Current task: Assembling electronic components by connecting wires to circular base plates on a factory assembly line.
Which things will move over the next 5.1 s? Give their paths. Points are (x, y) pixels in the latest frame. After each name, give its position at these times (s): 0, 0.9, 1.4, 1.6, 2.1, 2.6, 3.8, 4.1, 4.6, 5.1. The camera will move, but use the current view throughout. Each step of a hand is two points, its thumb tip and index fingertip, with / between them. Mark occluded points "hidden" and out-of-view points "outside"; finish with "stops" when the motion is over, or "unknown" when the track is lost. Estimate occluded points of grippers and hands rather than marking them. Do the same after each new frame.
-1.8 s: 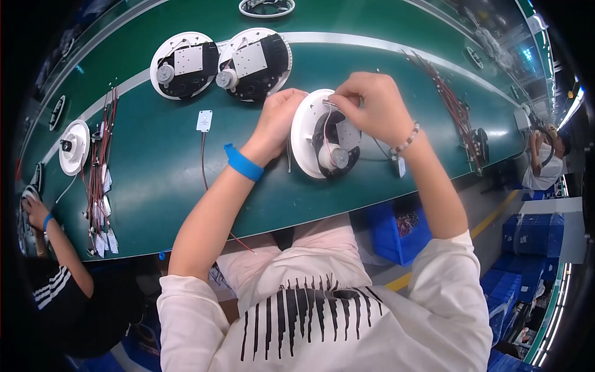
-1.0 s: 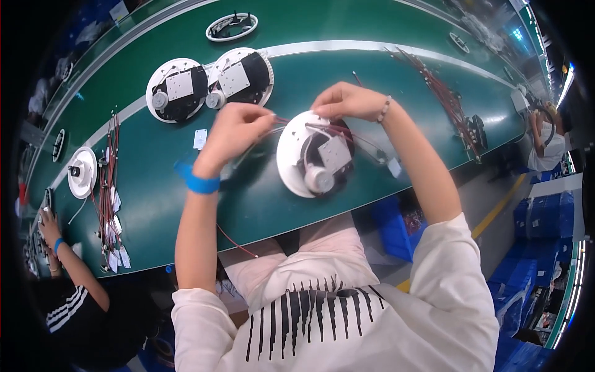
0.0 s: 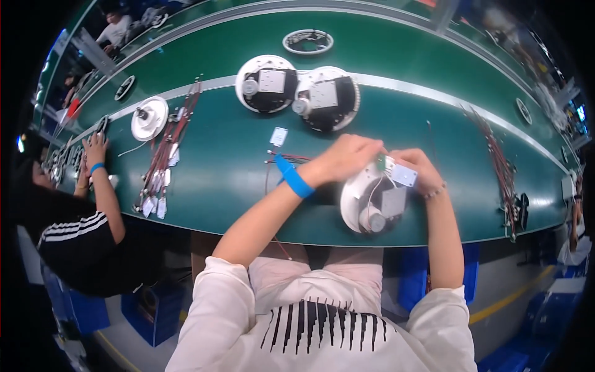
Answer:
round white base plate with motor: (374, 197) (105, 137) (128, 150) stops
round white base plate with motor: (326, 99) (326, 99) (326, 99) (326, 99) (326, 99) (326, 99) (373, 171) (368, 170) (357, 173) (354, 173)
red wire with white board: (267, 186) (267, 186) (267, 186) (267, 186) (265, 197) (389, 168) (392, 124) (381, 128) (410, 165) (430, 194)
red wire with green board: (431, 138) (431, 138) (431, 138) (431, 138) (450, 157) (427, 169) (418, 136) (411, 144) (422, 162) (430, 177)
left hand: (377, 145)/(381, 155) (112, 141)/(102, 138) (131, 148)/(122, 149) (181, 131)/(186, 119) (271, 218)/(273, 214) (379, 210)/(382, 201) (360, 152)/(357, 145) (360, 151)/(370, 125) (342, 134)/(349, 135) (337, 127)/(346, 124)
right hand: (394, 161)/(387, 164) (398, 160)/(392, 167) (387, 144)/(382, 142) (381, 141)/(379, 132) (448, 169)/(450, 169) (389, 192)/(393, 189) (399, 140)/(397, 138) (390, 143)/(387, 143) (373, 148)/(372, 152) (366, 146)/(369, 147)

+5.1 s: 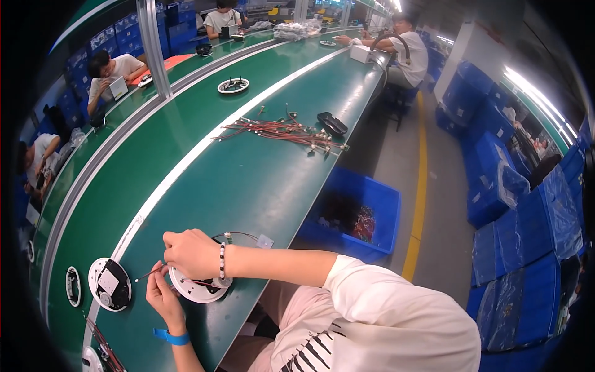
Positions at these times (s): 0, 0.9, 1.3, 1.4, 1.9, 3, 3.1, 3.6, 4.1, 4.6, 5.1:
round white base plate with motor: (200, 279) (195, 284) (204, 288) (208, 285) (205, 289) (196, 270) (195, 268) (197, 263) (198, 261) (199, 262) (203, 264)
red wire with white board: (240, 234) (222, 235) (215, 251) (213, 255) (203, 281) (183, 263) (182, 262) (236, 255) (240, 254) (246, 249) (229, 252)
red wire with green board: (216, 236) (213, 234) (191, 264) (186, 272) (160, 315) (140, 306) (140, 305) (151, 288) (171, 284) (175, 289) (162, 278)
left hand: (158, 272)/(160, 262) (149, 274)/(151, 262) (160, 271)/(161, 265) (170, 266)/(169, 260) (178, 272)/(194, 282) (179, 274)/(185, 271) (178, 274)/(184, 271) (182, 275)/(187, 272) (190, 277)/(193, 273) (193, 275)/(195, 268) (190, 280)/(191, 271)
right hand: (176, 266)/(178, 263) (178, 267)/(176, 264) (170, 269)/(169, 267) (176, 262)/(173, 258) (203, 288)/(200, 284) (188, 264)/(179, 264) (189, 261)/(179, 262) (189, 254)/(189, 252) (189, 256)/(190, 254) (192, 255)/(187, 258) (176, 254)/(171, 249)

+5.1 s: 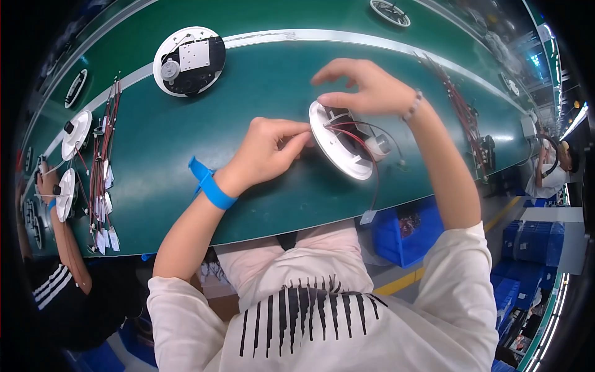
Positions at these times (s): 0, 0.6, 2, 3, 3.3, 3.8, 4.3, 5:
round white base plate with motor: (344, 139) (343, 151) (40, 129) (54, 163) stops
round white base plate with motor: (190, 61) (190, 61) (190, 61) (219, 72) (282, 114) (286, 112) (288, 115) (276, 114)
red wire with white board: (367, 153) (253, 136) hidden hidden hidden hidden hidden hidden
red wire with green board: (372, 126) (263, 133) hidden hidden hidden hidden hidden hidden
red wire with small dark sensor: hidden hidden hidden hidden hidden hidden (104, 145) (124, 52)
left hand: (305, 137)/(314, 130) (186, 156)/(188, 152) (57, 132)/(53, 137) (201, 45)/(209, 53) (268, 74)/(267, 89) (102, 161)/(99, 163) (98, 144)/(95, 145) unknown
right hand: (324, 101)/(318, 92) (336, 107)/(327, 111) (330, 122)/(333, 128) (323, 121)/(325, 127) (337, 94)/(327, 105) (336, 102)/(328, 106) (336, 104)/(329, 109) (349, 92)/(339, 91)

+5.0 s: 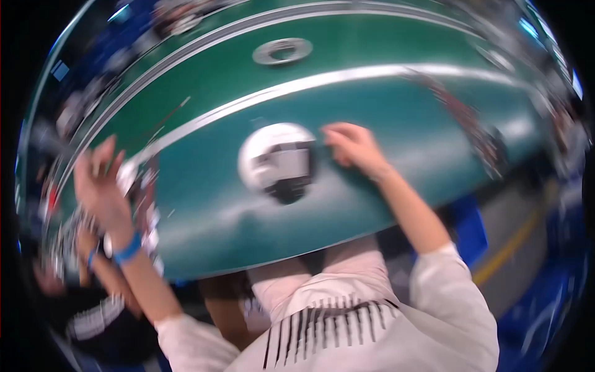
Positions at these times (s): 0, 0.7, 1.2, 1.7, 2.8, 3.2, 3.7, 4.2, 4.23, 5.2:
red wire with small dark sensor: (153, 135) (211, 138) (166, 149) (212, 158) (197, 171) stops
red wire with green board: hidden (456, 112) (426, 57) (365, 101) (391, 116) (380, 119) (376, 115) (381, 125) (384, 125) (304, 185)
red wire with white board: hidden hidden hidden hidden (137, 205) (97, 197) (101, 186) (135, 176) (134, 174) (294, 177)
red wire with white board: hidden hidden hidden hidden hidden hidden (145, 198) (169, 196) stops
left hand: (90, 159)/(104, 152) (208, 169)/(204, 153) (185, 168)/(191, 157) (208, 175)/(216, 164) (134, 207)/(132, 210) (98, 202)/(97, 201) (95, 179)/(95, 179) (135, 173)/(131, 181) (133, 172)/(128, 179) (294, 188)/(310, 174)
right hand: (334, 135)/(328, 134) (473, 128)/(479, 129) (464, 104)/(457, 104) (394, 128)/(379, 123) (411, 142)/(402, 140) (407, 152)/(398, 150) (389, 178)/(384, 171) (395, 183)/(390, 176) (397, 184)/(392, 176) (340, 197)/(329, 187)

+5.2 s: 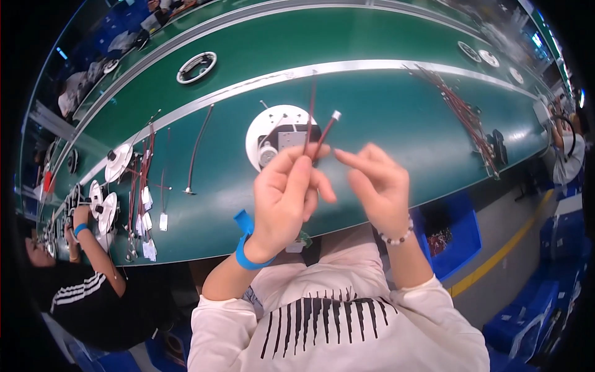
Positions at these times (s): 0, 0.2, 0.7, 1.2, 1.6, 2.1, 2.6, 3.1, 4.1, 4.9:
round white base plate with motor: (282, 138) (282, 138) (282, 138) (290, 151) (293, 162) (297, 166) (300, 166) (304, 168) (307, 169) (308, 166)
red wire with green board: (316, 153) (339, 166) (370, 150) (344, 155) (316, 130) (299, 134) (312, 130) (336, 152) (318, 147) (344, 142)
red wire with white board: (307, 144) (342, 154) (376, 168) (340, 165) (313, 128) (302, 134) (309, 128) (324, 149) (319, 155) (353, 149)
left hand: (306, 155)/(323, 143) (329, 178)/(348, 174) (260, 93)/(275, 86) (272, 123)/(276, 133) (281, 133)/(286, 142) (287, 135)/(291, 140) (292, 134)/(300, 140) (291, 130)/(299, 138) (293, 139)/(305, 141) (289, 140)/(299, 140)
right hand: (351, 172)/(340, 161) (346, 155)/(338, 152) (346, 108)/(338, 114) (302, 121)/(305, 121) (312, 131)/(313, 130) (306, 134)/(306, 132) (306, 127)/(299, 118) (314, 117)/(325, 123) (307, 139)/(318, 138) (302, 127)/(304, 126)

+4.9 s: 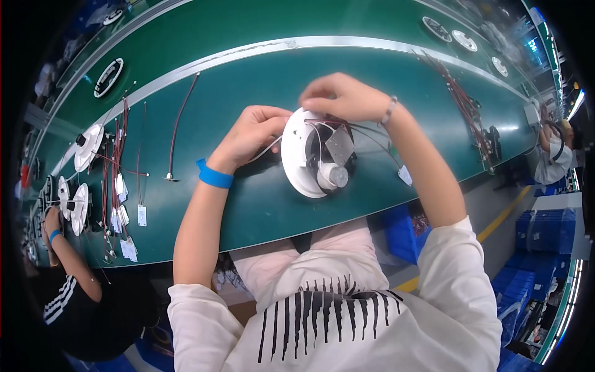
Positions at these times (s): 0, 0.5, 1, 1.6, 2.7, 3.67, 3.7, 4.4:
round white base plate with motor: (317, 153) (313, 155) (323, 155) (321, 161) (47, 141) (57, 208) stops
red wire with green board: (353, 126) (252, 114) (278, 126) (236, 136) hidden hidden hidden hidden
red wire with white board: (363, 135) (257, 116) (283, 126) (325, 129) hidden hidden hidden hidden
left hand: (291, 120)/(301, 121) (197, 102)/(200, 109) (263, 95)/(274, 94) (292, 123)/(301, 131) (40, 137)/(41, 140) (92, 202)/(87, 185) (130, 246)/(125, 229) (269, 169)/(268, 163)
right hand: (308, 107)/(308, 105) (327, 109)/(316, 116) (334, 99)/(323, 107) (355, 126)/(365, 129) (366, 147)/(364, 145) (379, 226)/(375, 224) (378, 232)/(375, 230) (330, 245)/(323, 234)

